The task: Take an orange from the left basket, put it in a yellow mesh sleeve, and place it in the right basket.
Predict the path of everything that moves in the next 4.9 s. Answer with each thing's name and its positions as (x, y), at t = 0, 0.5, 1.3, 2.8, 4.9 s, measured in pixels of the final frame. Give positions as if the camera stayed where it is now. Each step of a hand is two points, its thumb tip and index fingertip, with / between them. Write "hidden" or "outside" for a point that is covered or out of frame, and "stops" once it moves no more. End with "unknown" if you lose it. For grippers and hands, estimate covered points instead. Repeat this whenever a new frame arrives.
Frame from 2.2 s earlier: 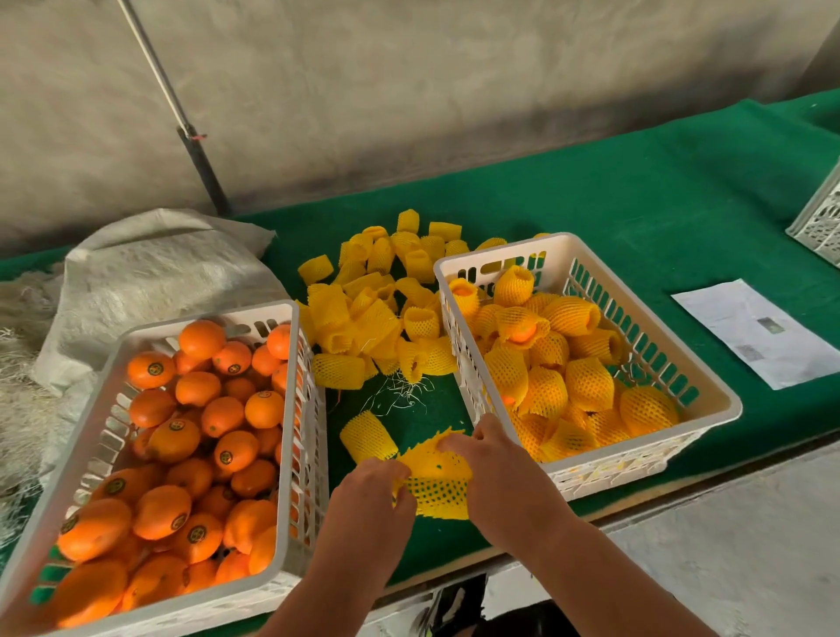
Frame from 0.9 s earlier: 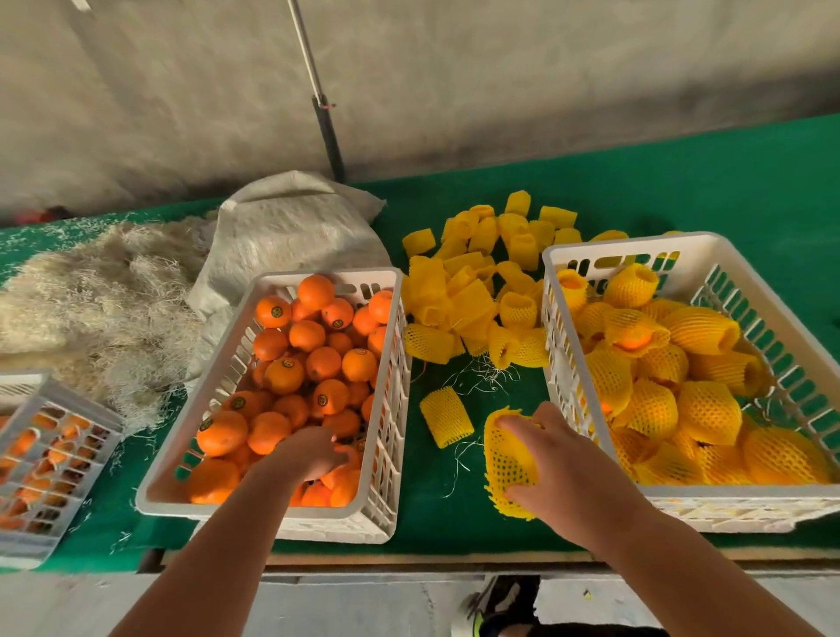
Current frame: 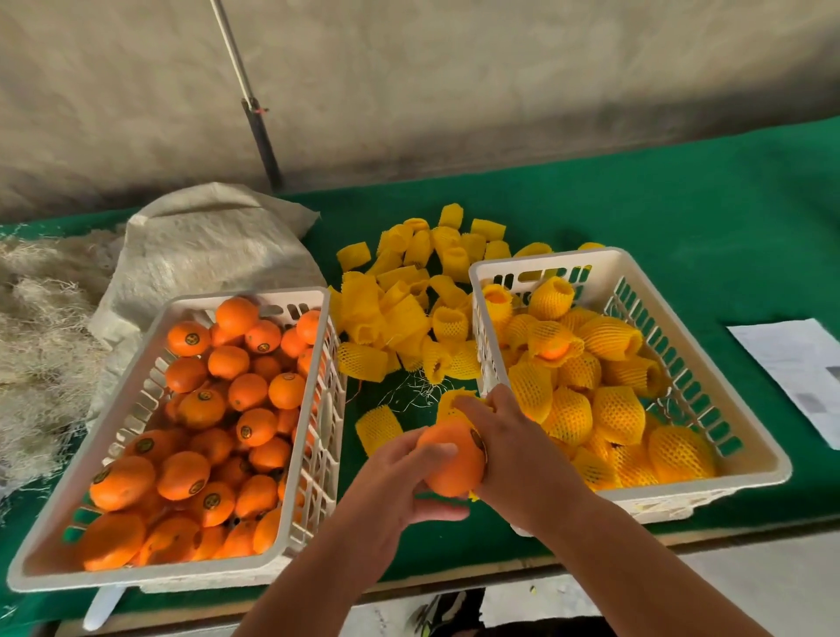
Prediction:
yellow mesh sleeve: (455, 407) (448, 416) (415, 427) (401, 445) hidden
orange: (450, 458) (449, 468) (422, 464) (393, 463) hidden
left hand: (462, 450)/(451, 438) (457, 448)/(439, 439) (461, 475)/(422, 442) (395, 457)/(400, 437) unknown
right hand: (448, 475)/(447, 401) (440, 485)/(444, 406) (441, 496)/(424, 443) (363, 500)/(406, 385) unknown

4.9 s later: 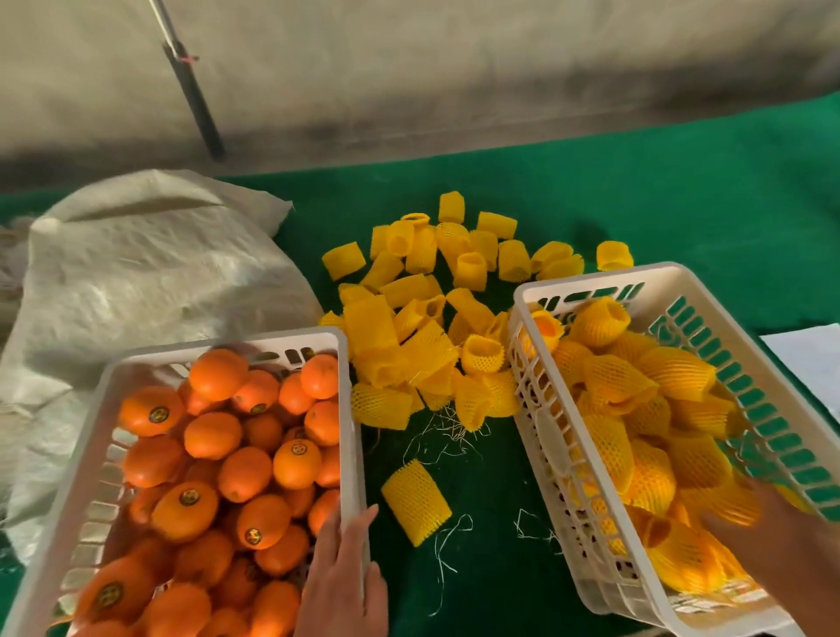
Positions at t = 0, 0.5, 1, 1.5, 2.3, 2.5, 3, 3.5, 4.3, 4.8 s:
orange: (322, 376) (322, 376) hidden hidden (395, 444) (398, 446) (403, 451) (468, 536) (463, 610) (458, 616)
yellow mesh sleeve: (471, 401) (471, 401) (471, 401) (471, 401) (471, 401) (467, 390) (469, 403) (476, 460) (487, 515) (481, 511)

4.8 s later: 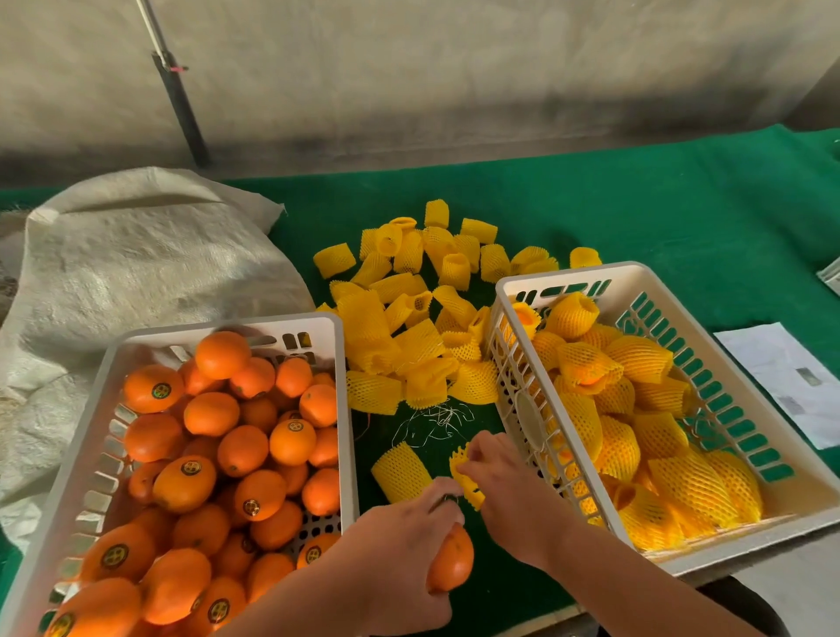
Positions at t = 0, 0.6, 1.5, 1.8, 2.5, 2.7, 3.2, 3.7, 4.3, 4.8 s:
orange: (449, 558) (442, 550) (420, 482) (440, 481) (429, 475) (422, 475) (432, 475) (457, 462) (453, 464) (621, 412)
yellow mesh sleeve: (467, 475) (463, 488) (455, 486) (453, 448) (444, 447) (435, 450) (440, 464) (460, 455) (453, 460) (621, 408)
left hand: (457, 602)/(474, 520) (416, 558)/(443, 507) (447, 481)/(431, 458) (477, 503)/(444, 451) (469, 499)/(414, 436) (462, 499)/(413, 450) (444, 515)/(407, 464) (458, 516)/(437, 467) (444, 440)/(451, 434) (401, 490)/(384, 435)
right hand: (485, 496)/(454, 478) (486, 500)/(459, 493) (462, 513)/(448, 468) (436, 522)/(442, 453) (439, 518)/(438, 471) (438, 543)/(430, 483) (406, 531)/(473, 402) (431, 486)/(484, 403) (472, 481)/(491, 412) (630, 395)/(643, 375)

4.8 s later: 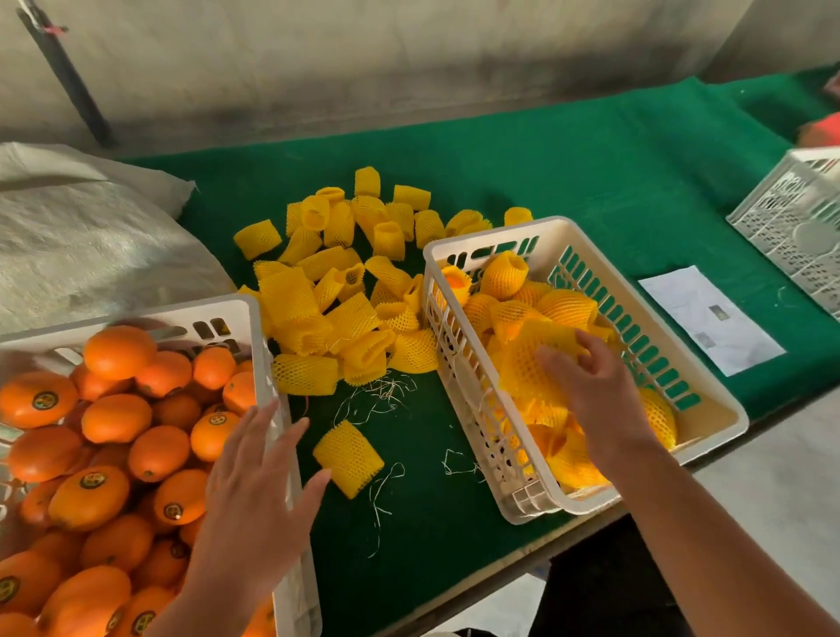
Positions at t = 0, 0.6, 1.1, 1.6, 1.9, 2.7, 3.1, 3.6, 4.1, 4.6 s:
orange: (541, 363) (630, 359) stops
yellow mesh sleeve: (541, 359) (630, 356) stops
orange: (217, 436) (217, 436) (217, 436) (217, 436) (222, 433) (279, 390) (323, 397) (328, 399) (336, 405) (388, 474)
yellow mesh sleeve: (366, 356) (366, 356) (366, 356) (366, 356) (366, 356) (366, 356) (366, 356) (363, 341) (394, 350) (395, 398)
left hand: (327, 470)/(306, 416) (319, 489)/(305, 435) (320, 475)/(295, 416) (223, 453)/(199, 417) (237, 445)/(210, 413) (309, 405)/(260, 369) (351, 418)/(318, 373) (354, 421)/(320, 374) (366, 434)/(332, 373) (398, 508)/(399, 413)
right hand: (543, 344)/(558, 325) (616, 355)/(649, 334) (537, 368)/(545, 361) (496, 407)/(497, 401) (493, 407)/(491, 407) (423, 407)/(426, 378) (361, 389)/(356, 367) (345, 366)/(337, 352) (379, 369)/(397, 330) (422, 429)/(396, 428)

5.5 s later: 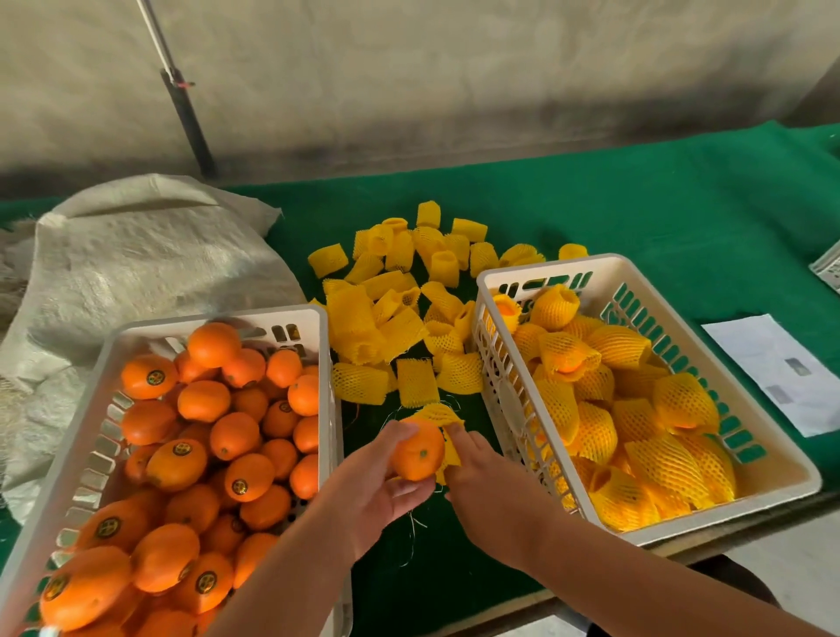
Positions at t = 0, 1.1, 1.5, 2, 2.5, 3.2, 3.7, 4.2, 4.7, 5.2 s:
orange: (416, 449) (375, 422) (399, 415) (409, 415) (431, 413) (429, 437) (627, 368) (630, 374) stops
yellow mesh sleeve: (437, 433) (390, 398) (411, 400) (409, 407) (431, 411) (429, 435) (627, 366) (630, 372) stops
left hand: (422, 431)/(409, 435) (401, 438)/(353, 389) (427, 444)/(389, 399) (427, 458)/(385, 404) (396, 458)/(391, 432) (438, 447)/(417, 394) (373, 483)/(352, 428) (362, 477)/(353, 427) (276, 486)/(269, 468) (275, 490)/(240, 447)
right hand: (450, 496)/(446, 484) (382, 491)/(399, 440) (377, 448)/(439, 335) (378, 438)/(434, 359) (404, 429)/(452, 364) (429, 424)/(443, 395) (625, 349)/(660, 359) (623, 368)/(663, 366) (512, 435)/(534, 407) (513, 447)/(538, 407)

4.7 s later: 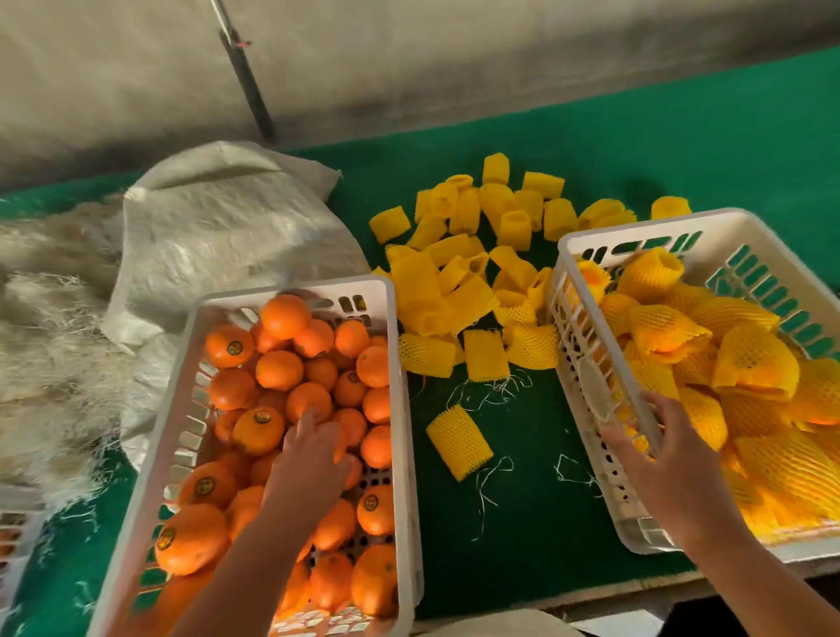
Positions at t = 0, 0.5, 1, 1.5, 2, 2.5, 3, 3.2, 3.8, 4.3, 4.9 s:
orange: (328, 443) (323, 443) (348, 404) (434, 416) (446, 417) (501, 484) (491, 505) (487, 494) (496, 492) (503, 490) (504, 516)
yellow mesh sleeve: (459, 441) (459, 441) (459, 441) (459, 441) (469, 408) (486, 429) (485, 414) (485, 414) (487, 406) (500, 449) (523, 459)
left hand: (349, 458)/(341, 440) (347, 459)/(313, 417) (327, 402)/(348, 392) (470, 437)/(428, 382) (482, 447)/(446, 389) (513, 515)/(507, 417) (501, 534)/(483, 473) (497, 525)/(476, 465) (472, 533)/(458, 481) (511, 521)/(501, 446) (497, 542)/(509, 477)
right hand: (603, 426)/(630, 396) (603, 438)/(635, 395) (574, 447)/(589, 402) (497, 502)/(485, 479) (490, 426)/(486, 413) (524, 447)/(510, 426) (527, 465)/(521, 442) (518, 462)/(497, 435) (481, 468)/(474, 420) (506, 446)/(505, 456) (543, 441)/(542, 442)

